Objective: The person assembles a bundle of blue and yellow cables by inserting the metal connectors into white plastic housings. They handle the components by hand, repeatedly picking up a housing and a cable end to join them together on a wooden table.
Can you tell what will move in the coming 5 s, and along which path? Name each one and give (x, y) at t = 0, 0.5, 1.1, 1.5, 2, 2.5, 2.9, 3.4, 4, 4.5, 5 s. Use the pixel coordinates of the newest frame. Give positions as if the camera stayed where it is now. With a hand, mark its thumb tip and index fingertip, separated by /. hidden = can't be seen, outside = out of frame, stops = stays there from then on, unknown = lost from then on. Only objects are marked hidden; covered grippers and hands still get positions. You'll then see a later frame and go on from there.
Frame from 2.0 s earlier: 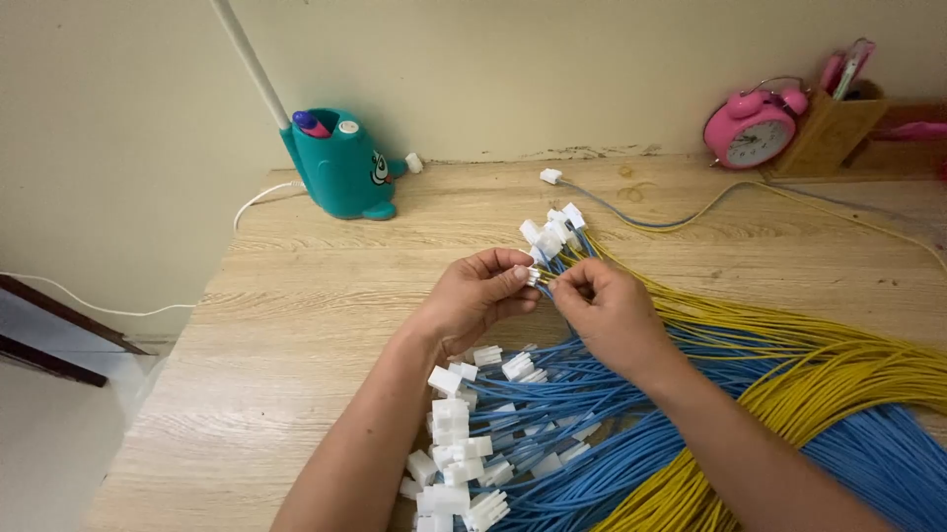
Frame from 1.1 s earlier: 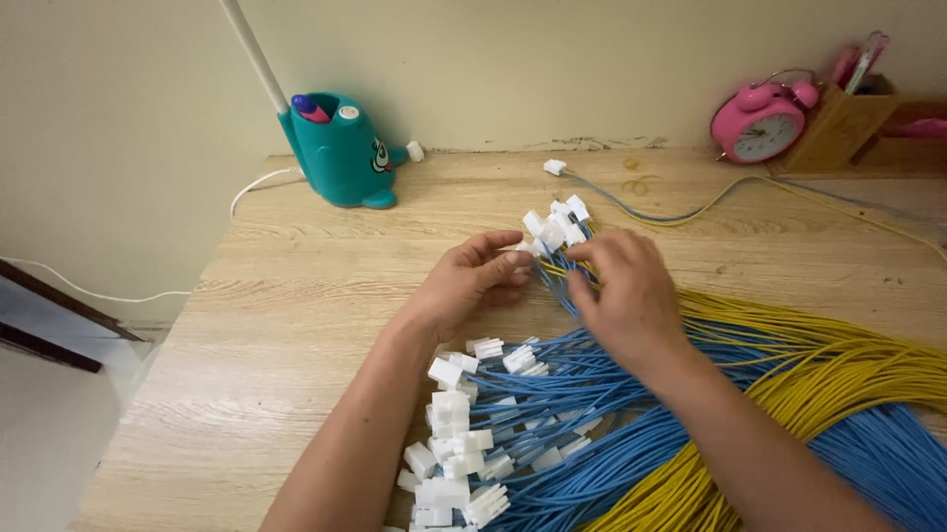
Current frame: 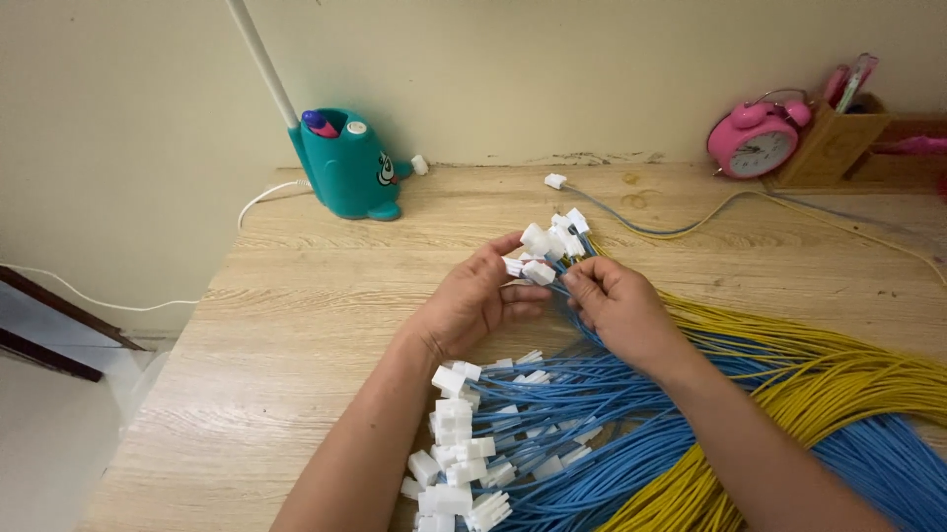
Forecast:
white housing on blue wire: (513, 266) (506, 266) (503, 280) (497, 293) (495, 273) (508, 263) stops
white housing on blue wire: (539, 272) (528, 283) (515, 296) (511, 303) stops
handful of yellow wires with metal terminals: hidden hidden hidden outside outside outside outside (788, 331) (714, 352) (693, 480) (705, 480)
large bundle of yellow wires: (806, 402) (806, 402) (806, 402) (806, 402) (806, 402) (806, 402) (806, 402) (806, 402) (806, 402) (734, 455) (735, 450)
left hand: (501, 253)/(527, 237) (532, 282)/(524, 240) (511, 252)/(514, 265) (514, 265)/(517, 273) (519, 265)/(520, 269) (522, 264)/(518, 270) (519, 263)/(519, 268) (528, 268)/(524, 271) stops
right hand: (570, 272)/(564, 289) (565, 287)/(565, 283) (566, 297)/(560, 273) outside outside outside outside/(579, 514) (762, 361)/(741, 342) (683, 414)/(660, 384) (747, 530)/(662, 468) (753, 503)/(710, 470)

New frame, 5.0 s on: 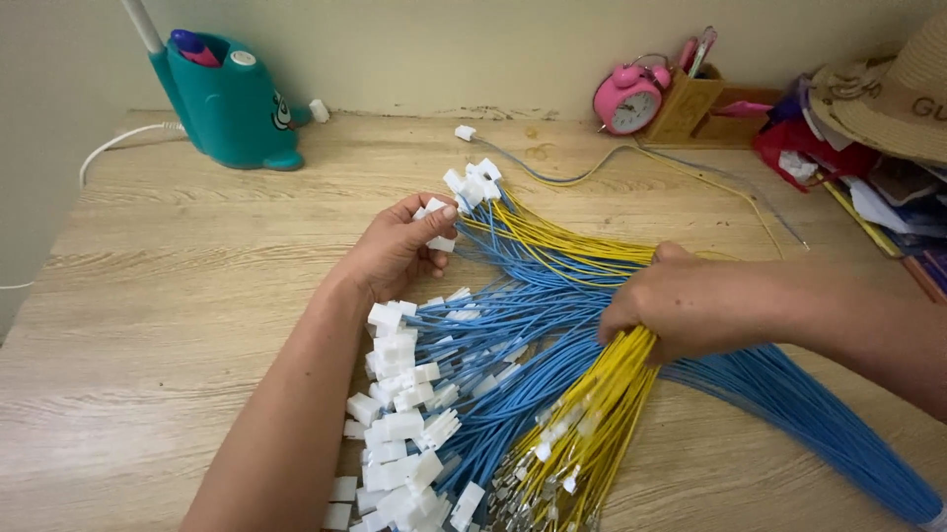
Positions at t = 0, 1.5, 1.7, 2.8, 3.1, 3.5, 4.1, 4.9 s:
white housing on blue wire: (434, 207) (432, 194) (431, 195) (437, 196) (438, 202) (440, 200) (444, 203) (461, 205)
handful of yellow wires with metal terminals: (614, 369) (482, 213) (482, 208) (499, 182) (498, 185) (498, 193) (496, 197) (489, 205)
large bundle of yellow wires: (629, 352) (687, 280) stops
left hand: (454, 211)/(450, 209) (449, 203)/(445, 200) (451, 204)/(445, 203) (443, 205)/(446, 200) (433, 197)/(445, 200) (433, 202)/(442, 200) (434, 206)/(444, 202) (452, 212)/(451, 209)
right hand: (650, 378)/(617, 362) (483, 232)/(495, 230) (478, 227)/(490, 226) (473, 190)/(477, 196) (469, 196)/(478, 203) (474, 213)/(483, 212) (477, 219)/(482, 215) (470, 221)/(483, 230)

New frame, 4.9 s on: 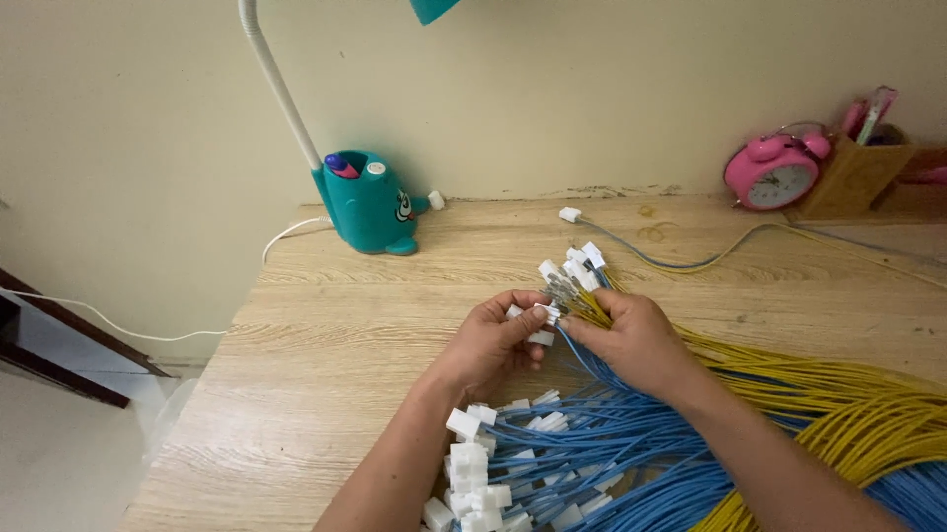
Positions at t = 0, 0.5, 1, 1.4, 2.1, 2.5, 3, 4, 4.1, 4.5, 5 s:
white housing on blue wire: (540, 337) (543, 334) (537, 317) (538, 318) (541, 320) (543, 321) (544, 321) (546, 309) (547, 299) (544, 309) (536, 308)
handful of yellow wires with metal terminals: (584, 304) (587, 300) (617, 268) (571, 318) (586, 292) (588, 305) (589, 299) (593, 297) (598, 295) (585, 305) (599, 295)
left hand: (545, 308)/(546, 303) (543, 308)/(544, 300) (532, 301)/(533, 292) (532, 298)/(530, 294) (540, 312)/(537, 301) (544, 309)/(544, 302) (542, 307)/(544, 304) (537, 304)/(541, 293) (530, 295)/(537, 297) (535, 295)/(535, 309) (529, 308)/(540, 294)
right hand: (562, 321)/(577, 331) (563, 316)/(584, 328) (594, 284)/(618, 301) (563, 336)/(569, 331) (576, 303)/(580, 302) (570, 316)/(581, 329) (565, 310)/(571, 314) (569, 310)/(575, 311) (570, 308)/(576, 306) (564, 321)/(573, 321) (577, 315)/(589, 325)

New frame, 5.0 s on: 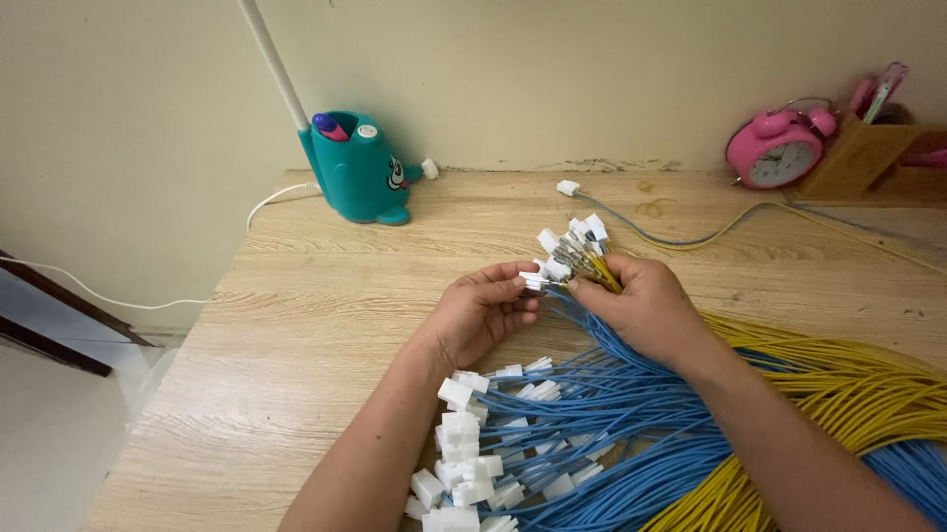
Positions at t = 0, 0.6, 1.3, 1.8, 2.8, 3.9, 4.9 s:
white housing on blue wire: (531, 281) (533, 283) (543, 287) (545, 285) (519, 351) stops
white housing on blue wire: hidden hidden hidden hidden (513, 263) (513, 263) (538, 271)
left hand: (524, 281)/(536, 267) (523, 285)/(538, 269) (536, 290)/(544, 274) (537, 287)/(546, 270) (528, 262)/(529, 249) (523, 261)/(536, 255) (520, 255)/(530, 258)
right hand: (573, 289)/(585, 299) (577, 284)/(590, 294) (568, 298)/(589, 306) (565, 278)/(576, 296) (576, 267)/(575, 281) (571, 267)/(580, 282) (567, 283)/(575, 292)

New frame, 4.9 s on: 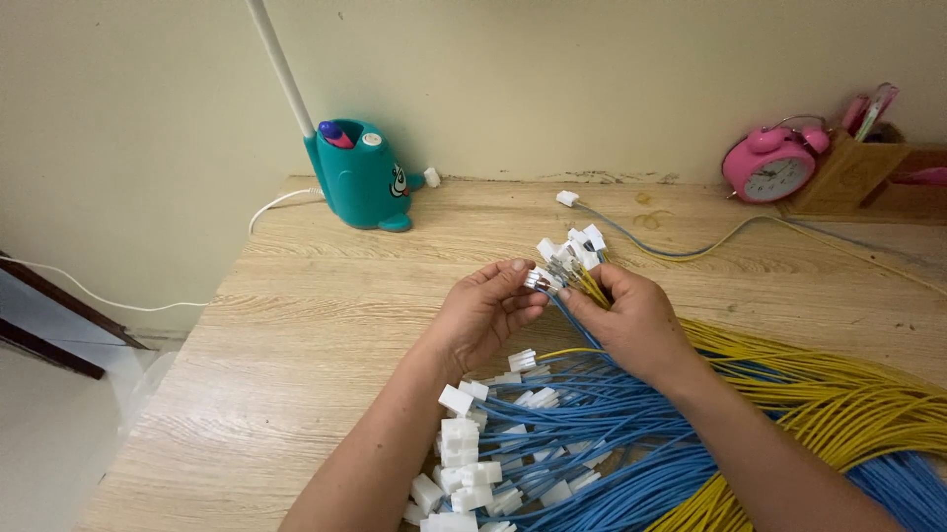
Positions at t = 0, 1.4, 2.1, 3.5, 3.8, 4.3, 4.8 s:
handful of yellow wires with metal terminals: (586, 282) (585, 282) (566, 319) (568, 291) stops
white housing on blue wire: hidden hidden (537, 374) (553, 374) (556, 380) (563, 387) (550, 349)
left hand: (521, 263)/(531, 267) (534, 277)/(541, 270) (516, 270)/(514, 261) (552, 385)/(546, 366) (553, 392)/(552, 380) (565, 395)/(568, 388) (563, 381)/(565, 375)
right hand: (568, 292)/(576, 301) (565, 286)/(581, 303) (561, 327)/(574, 334) (566, 303)/(573, 319) stops

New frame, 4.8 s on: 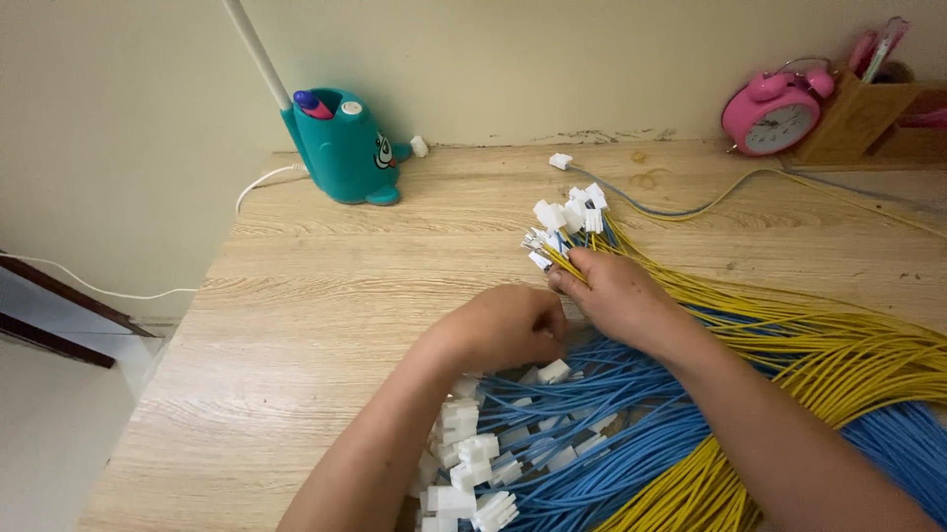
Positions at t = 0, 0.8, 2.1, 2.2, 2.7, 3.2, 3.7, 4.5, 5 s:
handful of yellow wires with metal terminals: (561, 259) (577, 241) (588, 244) (585, 246) (581, 253) (572, 264) (589, 244) (565, 254) (557, 255)
white housing on blue wire: (546, 315) (527, 265) (528, 271) (528, 269) (530, 269) (536, 271) (529, 263) (530, 253) (530, 253)
left hand: (559, 347)/(562, 340) (521, 266)/(532, 253) (520, 270)/(536, 257) (520, 270)/(535, 255) (521, 269)/(535, 255) (529, 270)/(541, 258) (518, 258)/(531, 246) (514, 363)/(499, 356) (493, 349)/(481, 341)
right hand: (557, 271)/(570, 285) (570, 267)/(581, 274) (564, 266)/(578, 268) (563, 267)/(582, 270) (567, 276)/(588, 283) (562, 274)/(573, 280) (567, 251)/(580, 256) (551, 269)/(556, 281) (546, 271)/(558, 287)

